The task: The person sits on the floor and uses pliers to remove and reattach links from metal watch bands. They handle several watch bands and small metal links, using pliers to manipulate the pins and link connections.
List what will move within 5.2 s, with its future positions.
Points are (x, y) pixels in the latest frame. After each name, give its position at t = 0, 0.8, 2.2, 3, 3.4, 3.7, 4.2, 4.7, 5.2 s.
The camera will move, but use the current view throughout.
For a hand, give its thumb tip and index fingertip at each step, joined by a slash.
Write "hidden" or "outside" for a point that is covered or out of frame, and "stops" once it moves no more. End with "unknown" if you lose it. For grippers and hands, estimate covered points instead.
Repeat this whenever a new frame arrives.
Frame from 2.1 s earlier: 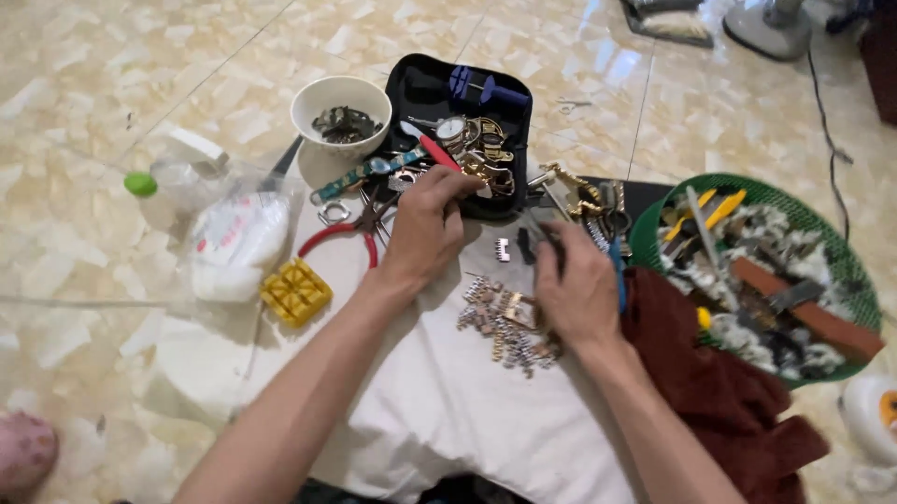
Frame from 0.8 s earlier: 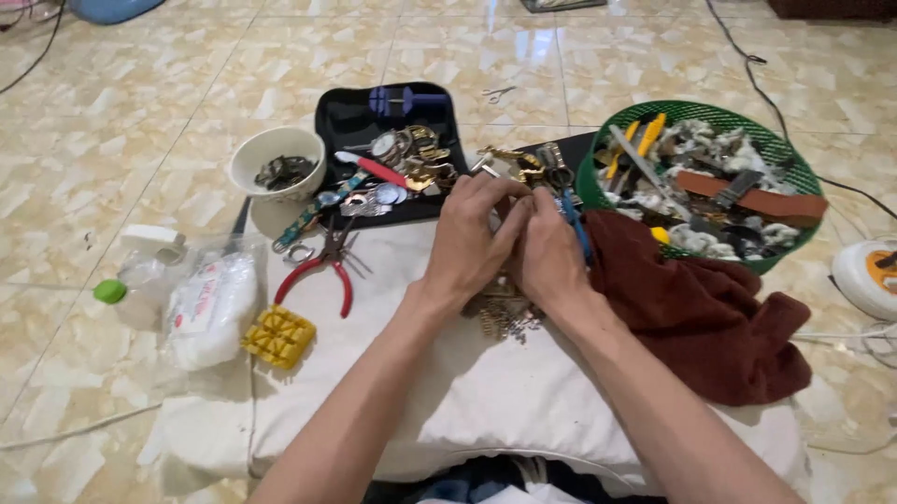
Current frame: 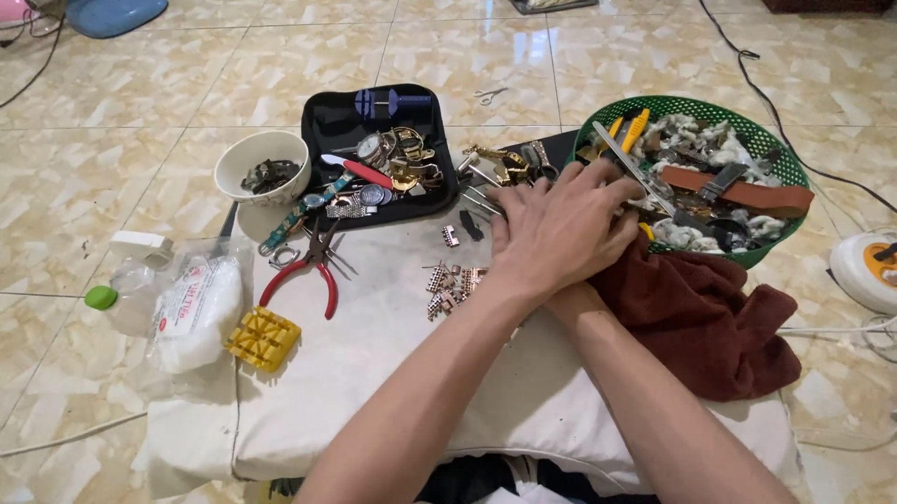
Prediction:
small cotton wad: hidden hidden hidden (600, 195) (598, 199) hidden hidden hidden (445, 194)
left hand: (627, 216)/(631, 201) (591, 168)/(598, 151) (578, 169)/(588, 167) (592, 187)/(601, 179) (607, 200)/(609, 197) (618, 212)/(619, 200) (601, 218)/(597, 216) (521, 181)/(530, 165) (447, 192)/(456, 178)
right hand: (525, 253)/(532, 229) (542, 286)/(544, 263) (534, 286)/(531, 263) (544, 281)/(538, 259) (542, 278)/(535, 256) (541, 273)/(533, 251) (510, 230)/(499, 204) (509, 229)/(496, 204) (497, 221)/(491, 196)

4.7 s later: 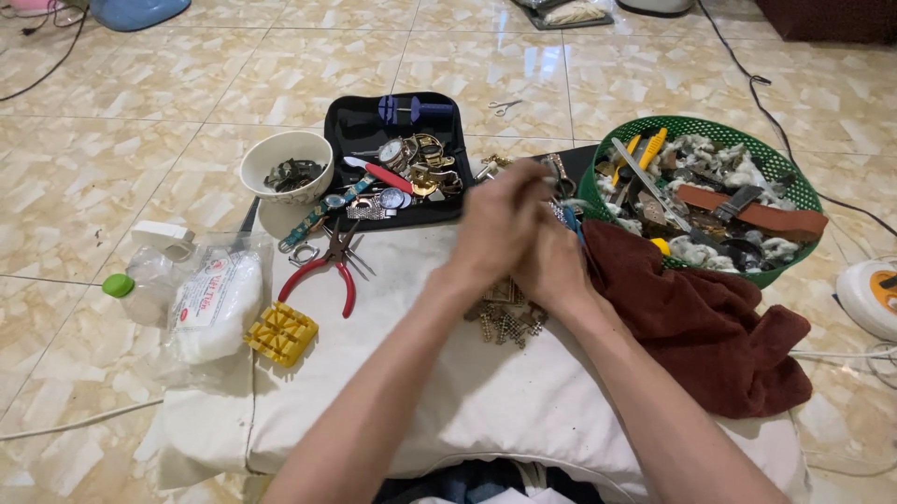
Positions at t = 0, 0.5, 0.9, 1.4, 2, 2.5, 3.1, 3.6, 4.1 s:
left hand: (545, 191)/(554, 177) (470, 198)/(480, 185) (460, 190)/(468, 180) (463, 188)/(467, 179) (456, 186)/(463, 194) (453, 188)/(464, 190) (448, 184)/(464, 192) (453, 195)/(462, 185) (453, 187)/(466, 179)
right hand: (526, 238)/(513, 213) (515, 230)/(511, 204) (521, 228)/(516, 204) (520, 224)/(511, 208) (508, 225)/(503, 206) (513, 229)/(505, 209) (507, 229)/(490, 214) stops

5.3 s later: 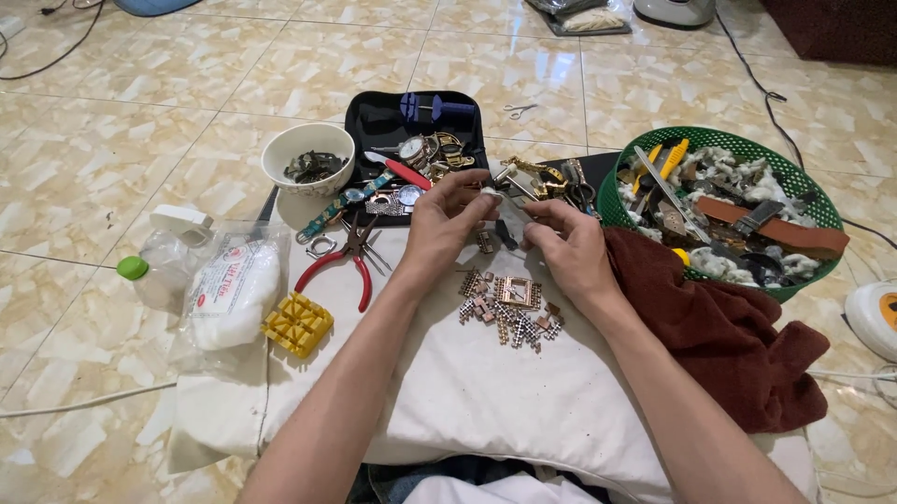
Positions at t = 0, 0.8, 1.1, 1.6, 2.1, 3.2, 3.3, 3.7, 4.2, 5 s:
metal tweezers: (523, 207) (519, 213) (515, 217) (483, 215) (354, 218) (237, 210) stops
small cotton wad: (489, 193) (489, 197) (487, 204) (458, 204) (327, 210) (209, 207) (206, 209) (207, 206) stops
clear spray bottle with white trigger head: (174, 244) (174, 244) (174, 244) (174, 244) (174, 244) (160, 222) (163, 223) (168, 216) (166, 215) (149, 214)
left hand: (491, 199)/(488, 175) (487, 205)/(486, 182) (487, 208)/(492, 194) (457, 208)/(464, 192) (275, 210)/(274, 211) (220, 228)/(126, 190) (226, 228)/(140, 185) (231, 223)/(168, 183) (229, 224)/(177, 184) (224, 223)/(175, 184)
right hand: (529, 230)/(518, 210) (527, 232)/(517, 214) (526, 233)/(517, 217) (492, 219)/(482, 220) (361, 229)/(357, 231) (243, 214)/(249, 222) stops

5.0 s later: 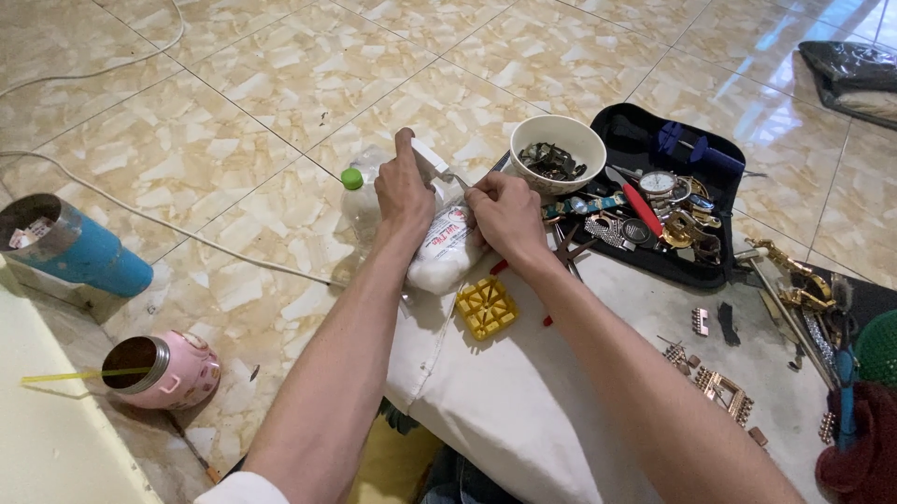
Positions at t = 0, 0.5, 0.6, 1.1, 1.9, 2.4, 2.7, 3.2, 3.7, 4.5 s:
metal tweezers: (467, 188) (499, 185) (522, 194) (734, 303) (728, 337) (723, 329) (727, 343) (738, 346) (744, 357) (739, 342)
small cotton wad: (447, 175) (479, 169) (502, 179) (701, 280) (699, 316) (699, 309) (701, 323) (712, 329) (718, 331) (713, 322)
small metal watch band link piece: (699, 321) (699, 321) (699, 321) (699, 321) (685, 322) (683, 315) (685, 305) (693, 308) stops
clear spray bottle with white trigger head: (412, 172) (421, 180) (430, 190) stops
left hand: (429, 186)/(410, 136) (436, 200)/(389, 134) (427, 176)/(395, 131) (655, 271)/(669, 253) (696, 337)/(690, 315) (690, 329)/(688, 307) (692, 329)/(692, 307) (697, 330)/(703, 303) (697, 330)/(702, 308) (693, 328)/(695, 310)
right hand: (473, 198)/(467, 205) (508, 197)/(497, 200) (534, 209)/(525, 212) (727, 315)/(722, 309) (738, 345)/(733, 344) (737, 335)/(729, 334) (747, 343)/(740, 344) (759, 357)/(745, 354) (775, 363)/(753, 359) (758, 349)/(747, 344)

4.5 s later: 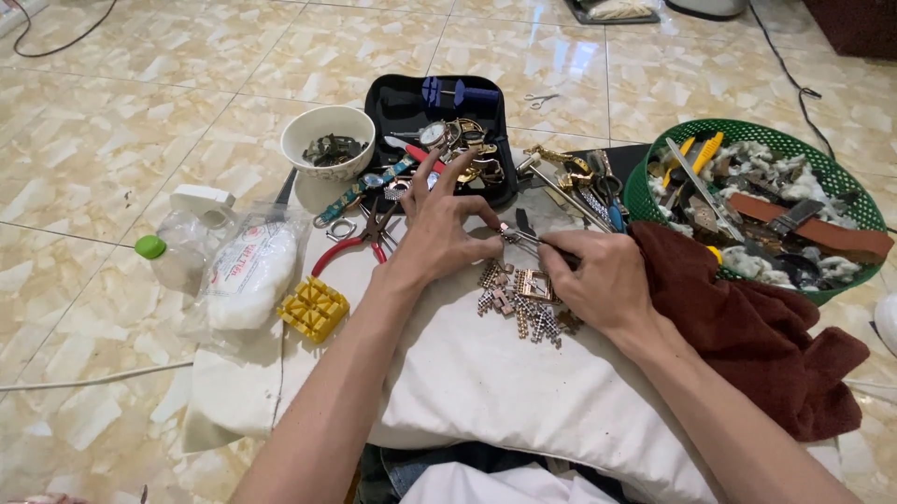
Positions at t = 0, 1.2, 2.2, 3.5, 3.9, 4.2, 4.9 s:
small cotton wad: (509, 235) (516, 222) (509, 218) (496, 231) (509, 216) (499, 222) (509, 216)
left hand: (499, 247)/(497, 231) (490, 240)/(486, 226) (490, 243)/(485, 232) (488, 248)/(480, 227) (492, 243)/(485, 223) (490, 244)/(484, 228) (491, 242)/(486, 234)
right hand: (544, 241)/(540, 240) (555, 236)/(543, 230) (533, 231)/(528, 227) (522, 241)/(520, 237) (538, 231)/(533, 228) stops

